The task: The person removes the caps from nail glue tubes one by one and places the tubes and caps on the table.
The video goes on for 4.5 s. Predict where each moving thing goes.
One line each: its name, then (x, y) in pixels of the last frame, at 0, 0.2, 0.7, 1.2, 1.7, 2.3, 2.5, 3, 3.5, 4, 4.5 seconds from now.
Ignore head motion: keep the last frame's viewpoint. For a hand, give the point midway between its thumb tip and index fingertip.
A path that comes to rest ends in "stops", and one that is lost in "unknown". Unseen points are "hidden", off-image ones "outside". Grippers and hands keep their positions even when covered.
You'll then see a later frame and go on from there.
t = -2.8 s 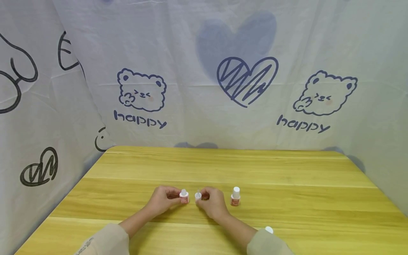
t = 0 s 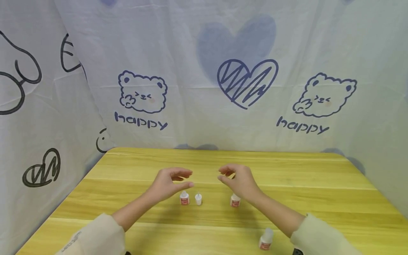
left hand: (192, 176) (197, 176) (214, 181) (224, 189) (228, 193) (232, 196) stops
right hand: (216, 173) (223, 171) (232, 174) (232, 182) (233, 186) (232, 189) stops

